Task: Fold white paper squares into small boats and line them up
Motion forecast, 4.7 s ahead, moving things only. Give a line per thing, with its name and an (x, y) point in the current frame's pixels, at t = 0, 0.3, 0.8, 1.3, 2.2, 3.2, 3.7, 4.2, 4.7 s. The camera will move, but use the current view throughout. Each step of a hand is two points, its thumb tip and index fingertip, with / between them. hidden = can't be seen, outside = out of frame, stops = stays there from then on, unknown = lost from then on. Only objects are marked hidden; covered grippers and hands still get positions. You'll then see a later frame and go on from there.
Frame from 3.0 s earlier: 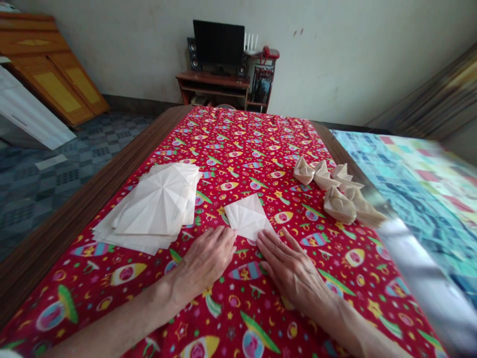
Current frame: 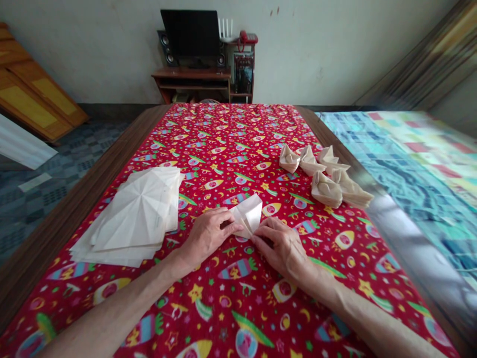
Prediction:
left hand: (242, 224)/(231, 228) (241, 224)/(231, 228) (240, 224)/(231, 227) (240, 223)/(231, 225) (244, 229)/(249, 223) (227, 241)/(246, 229) (224, 253)/(237, 234) (236, 252)/(248, 232) (213, 241)/(227, 227)
right hand: (253, 239)/(254, 241) (256, 238)/(258, 243) (257, 239)/(246, 237) (256, 240)/(246, 237) (254, 242)/(246, 237) (260, 259)/(248, 241) (260, 258)/(247, 241) (260, 256)/(245, 242) (257, 248)/(245, 238)

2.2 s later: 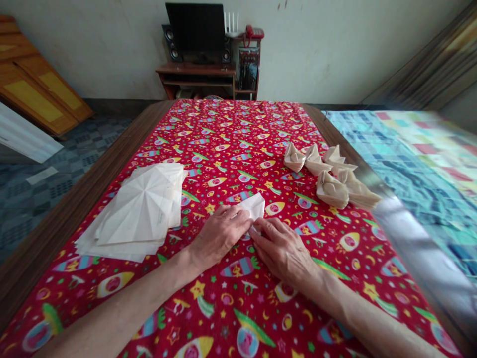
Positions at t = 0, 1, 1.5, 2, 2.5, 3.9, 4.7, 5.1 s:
white folded paper: (252, 209) (248, 213) (245, 214) (246, 211) (245, 215) (252, 225) (248, 224) (247, 226)
left hand: (247, 228)/(252, 222) (230, 239)/(249, 227) (226, 251)/(240, 232) (239, 250)/(251, 230) (215, 239)/(230, 225) (234, 222)/(246, 215) (233, 230)/(242, 227) (236, 220)/(233, 224)
right hand: (257, 241)/(249, 235) (263, 258)/(251, 240) (263, 257)/(249, 240) (263, 255)/(248, 240) (260, 247)/(248, 237) (260, 214)/(251, 216) (260, 247)/(256, 241) (265, 236)/(271, 247)

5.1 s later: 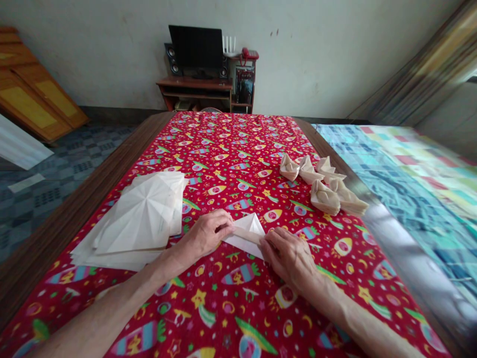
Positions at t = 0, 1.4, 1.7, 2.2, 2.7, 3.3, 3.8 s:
white folded paper: (247, 233) (248, 223) (250, 231) (246, 234) (249, 234) (248, 234) (239, 223)
left hand: (235, 227)/(233, 232) (247, 258)/(257, 239) (240, 255)/(251, 234) (220, 241)/(229, 226) (237, 226)/(229, 226) (233, 225)/(227, 228) (233, 213)/(224, 226)
right hand: (264, 243)/(270, 253) (264, 254)/(248, 237) (275, 268)/(255, 248) (281, 270)/(262, 250) (277, 262)/(263, 251) (270, 247)/(266, 247) (242, 236)/(240, 226)

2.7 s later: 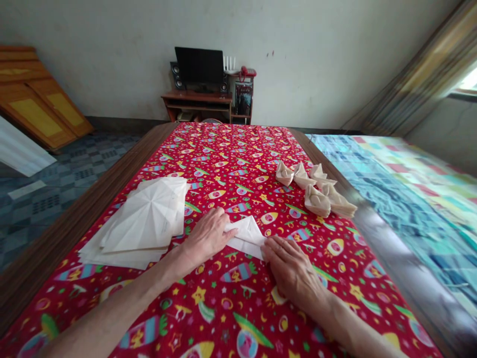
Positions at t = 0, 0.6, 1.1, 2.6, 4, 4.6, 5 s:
white folded paper: (247, 235) (246, 235) (237, 224) (242, 229) (242, 226) (246, 224) (247, 223)
left hand: (235, 228)/(228, 228) (231, 227)/(226, 230) (232, 214)/(224, 227) (235, 229)/(245, 216) (224, 224)/(218, 232) (229, 241)/(248, 233) (244, 255)/(253, 234)
right hand: (273, 261)/(260, 250) (266, 246)/(263, 247) (240, 236)/(238, 227) (257, 246)/(248, 241) (260, 228)/(266, 236) (259, 228)/(266, 235) (260, 228)/(264, 230)

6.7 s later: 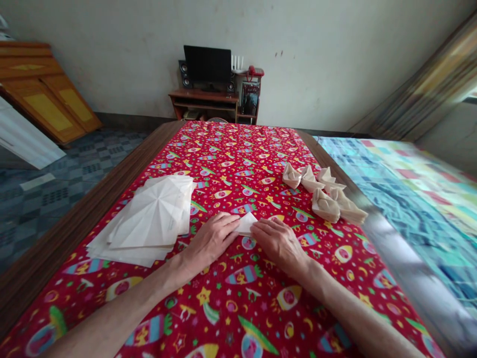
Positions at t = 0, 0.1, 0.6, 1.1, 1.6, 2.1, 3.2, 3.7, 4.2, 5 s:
white folded paper: (246, 224) (245, 223) (239, 213) (245, 222) (244, 232) stops
left hand: (238, 231)/(244, 223) (238, 228)/(244, 223) (241, 220)/(231, 194) (236, 222)/(244, 203) (236, 222)/(243, 222) (235, 232)/(245, 219) (234, 241)/(241, 235) (234, 235)/(234, 237) (233, 229)/(226, 232) (236, 234)/(244, 223)
right hand: (254, 236)/(251, 235) (255, 234)/(250, 233) (252, 224)/(253, 230) (254, 219)/(252, 219) (254, 226)/(248, 224) (255, 233)/(248, 227) (253, 244)/(252, 246) (252, 238)/(248, 239) (251, 228)/(256, 235) (250, 228)/(259, 234)

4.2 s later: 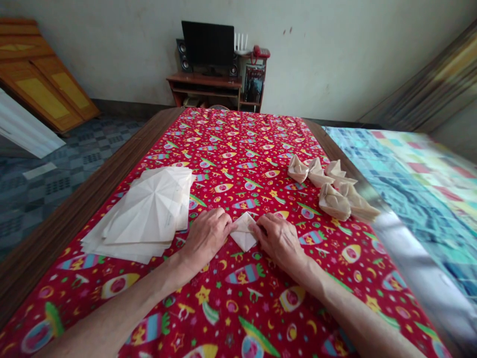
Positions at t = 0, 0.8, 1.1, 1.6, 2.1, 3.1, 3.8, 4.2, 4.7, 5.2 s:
white folded paper: (245, 231) (246, 232) (249, 231) (245, 231) (244, 230) (252, 222) (244, 229) (243, 227) (243, 228) (242, 221)
left hand: (235, 225)/(227, 228) (238, 231)/(247, 220) (243, 253)/(252, 229) (239, 252)/(247, 228) (226, 241)/(233, 227) (243, 221)/(241, 202) (237, 225)/(243, 214) (228, 247)/(244, 245) (233, 240)/(244, 227) (232, 226)/(233, 229)
right hand: (253, 224)/(259, 231) (252, 224)/(262, 230) (254, 222)/(262, 229) (261, 251)/(244, 233) (267, 248)/(251, 234) (259, 212)/(257, 213) (256, 227)/(254, 228) (257, 230)/(252, 234) (253, 245)/(247, 235) (254, 229)/(251, 234)

